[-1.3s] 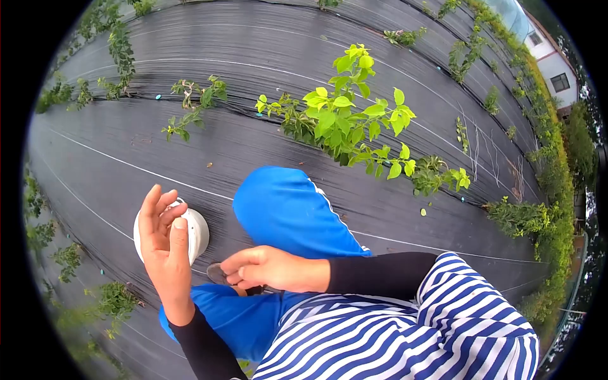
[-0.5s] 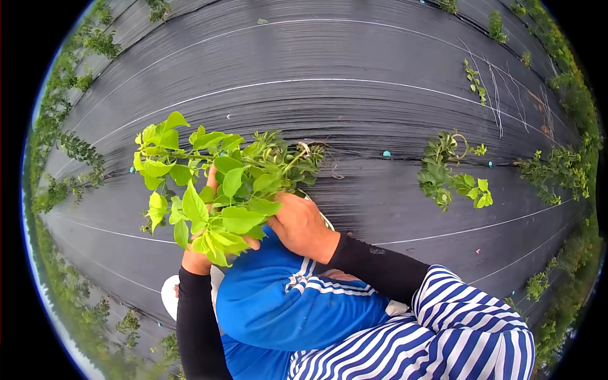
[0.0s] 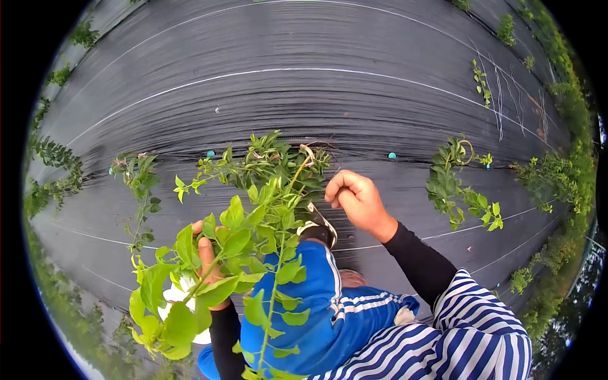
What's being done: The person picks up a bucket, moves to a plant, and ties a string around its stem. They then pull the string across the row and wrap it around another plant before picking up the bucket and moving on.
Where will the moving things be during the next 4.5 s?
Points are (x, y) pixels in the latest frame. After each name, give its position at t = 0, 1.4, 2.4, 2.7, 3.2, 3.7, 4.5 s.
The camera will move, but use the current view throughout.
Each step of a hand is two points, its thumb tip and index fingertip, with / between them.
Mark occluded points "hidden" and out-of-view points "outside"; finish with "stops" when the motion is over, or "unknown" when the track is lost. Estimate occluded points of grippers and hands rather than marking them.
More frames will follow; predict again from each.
tall leafy green sapling: (245, 228) (252, 232) (244, 226) (248, 218) (254, 214) (256, 217) (254, 220)
left hand: (205, 237)/(202, 225) (209, 250)/(205, 235) (212, 253)/(209, 239) (219, 256)/(215, 244) (215, 254)/(213, 241) stops
right hand: (336, 196)/(327, 195) (314, 168)/(315, 164) (228, 132)/(230, 133) (253, 150)/(255, 152) (252, 157)/(248, 159) (256, 161)/(249, 159) (250, 150)/(251, 148)

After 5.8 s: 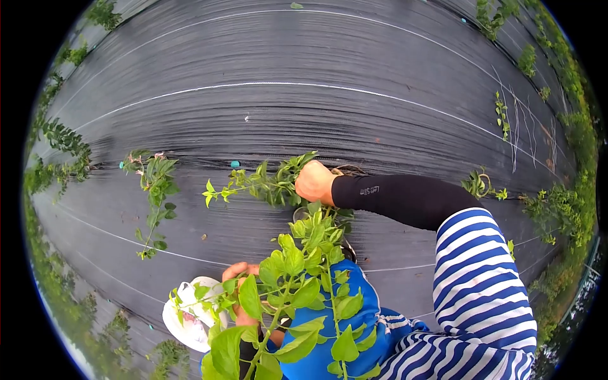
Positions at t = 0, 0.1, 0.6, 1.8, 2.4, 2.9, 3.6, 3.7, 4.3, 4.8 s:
tall leafy green sapling: (299, 252) (301, 250) (317, 253) (327, 256) (325, 238) (309, 244) (331, 309) stops
left hand: (247, 279)/(242, 265) (246, 278)/(242, 265) (250, 281)/(249, 267) (371, 300)/(343, 257) (357, 272)/(320, 222) (348, 305)/(317, 247) outside outside unknown
right hand: (310, 192)/(313, 189) (310, 191)/(313, 189) (311, 187)/(314, 186) (379, 213)/(369, 209) (348, 201)/(344, 201) (345, 194)/(339, 195) (367, 243)/(356, 243) (382, 245)/(369, 245) (414, 365)/(408, 367) outside

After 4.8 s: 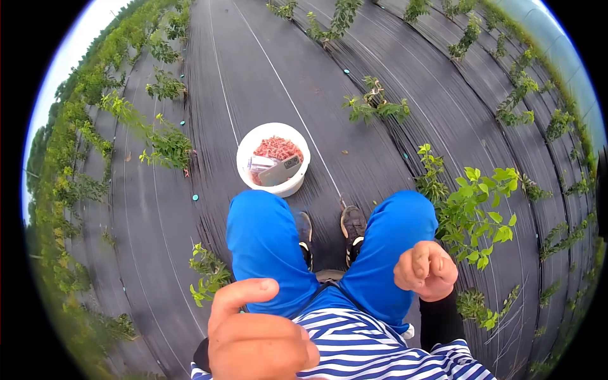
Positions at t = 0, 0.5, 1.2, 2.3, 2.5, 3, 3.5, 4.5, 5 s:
left hand: outside/(296, 373) (235, 318)/(231, 312) (198, 298)/(201, 296) (205, 284)/(205, 283) (203, 281)/(203, 278) (218, 284)/(219, 282) (221, 274)/(218, 269) (213, 269)/(214, 269) (218, 266)/(215, 267)
right hand: (442, 258)/(424, 275) (289, 129)/(283, 132) (304, 135)/(301, 121) (370, 145)/(364, 129) (374, 147)/(369, 131) (375, 153)/(371, 140) (375, 157)/(371, 147) (371, 159)/(370, 153) (372, 160)/(370, 153)

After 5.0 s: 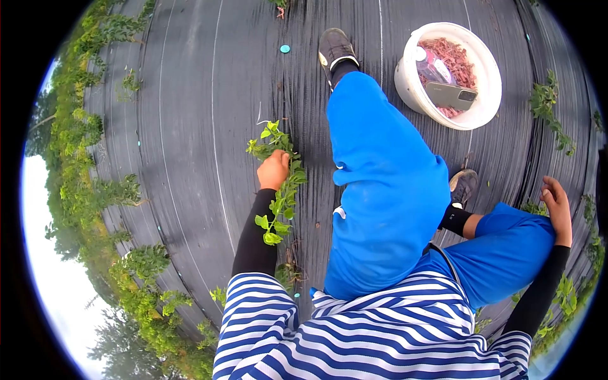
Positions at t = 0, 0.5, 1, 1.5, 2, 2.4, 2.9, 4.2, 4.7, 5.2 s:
bent white wire: (259, 121) (259, 121) (259, 121) (259, 121) (259, 121) (266, 137) (253, 146) (256, 168) (312, 184) (271, 170)
left hand: (289, 158)/(283, 156) (301, 144)/(296, 148) (297, 147)/(293, 149) (292, 133)/(295, 129) (229, 114)/(231, 115) (265, 115)/(271, 109) (245, 137)/(246, 135) (252, 172)/(245, 173) (343, 178)/(341, 182) (258, 236)/(251, 239)

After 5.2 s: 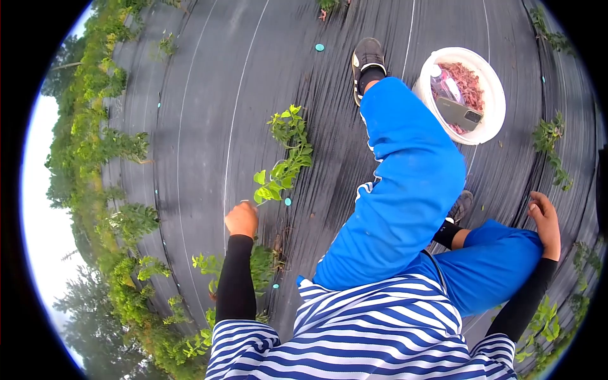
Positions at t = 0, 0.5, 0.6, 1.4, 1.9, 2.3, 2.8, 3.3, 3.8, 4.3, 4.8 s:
bent white wire: (287, 148) (252, 129) (247, 126) outside (554, 148) (572, 91) (497, 140) (485, 166) (479, 131) (466, 189) (452, 244)
left hand: (255, 209)/(247, 210) (218, 123)/(214, 128) (213, 119)/(208, 123) (377, 52)/(397, 73) (541, 255)/(540, 254) (507, 205)/(507, 202) (468, 136)/(470, 141) (463, 184)/(469, 184) (462, 195)/(465, 195) (534, 165)/(528, 168) (535, 176)/(531, 175)
right hand: (533, 206)/(532, 195) (533, 207)/(532, 195) (533, 206)/(531, 194) (559, 203)/(569, 177) (552, 234)/(544, 229) (595, 175)/(590, 168) (510, 192)/(504, 189) (491, 218)/(490, 219) (490, 216)/(487, 214) (480, 239)/(473, 240) (435, 317)/(431, 317)

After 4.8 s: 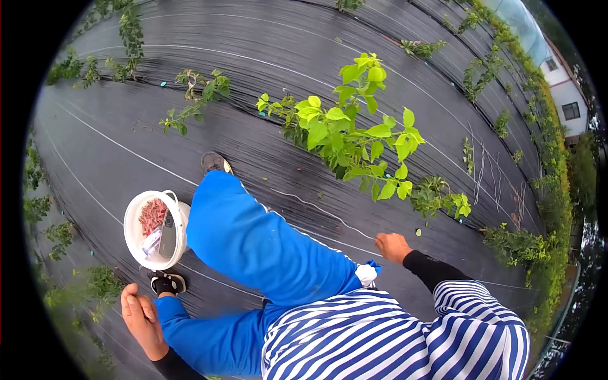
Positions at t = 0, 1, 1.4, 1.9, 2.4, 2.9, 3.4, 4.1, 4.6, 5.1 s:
bent white wire: (312, 204) (368, 68) stops
tall leafy green sapling: (344, 131) (344, 131) (344, 131) (344, 131) (344, 131) (315, 113) (319, 114) (318, 121) (316, 122) (310, 119)
left hand: (128, 295)/(133, 284) (152, 295)/(162, 292) (166, 266)/(167, 255) (201, 172)/(207, 175) (291, 132)/(289, 134) (281, 128)/(283, 121) (296, 125)/(297, 122) (286, 140)/(290, 140) (286, 139)/(289, 138) (288, 126)/(290, 130)
right hand: (375, 242)/(378, 243) (409, 102)/(411, 102) (360, 140)/(356, 139) (357, 150)/(357, 149) (337, 118)/(332, 118) (318, 115)/(309, 117) (312, 121)/(306, 123) (303, 126)/(296, 126) (306, 128)/(301, 126) (304, 123)/(303, 121)

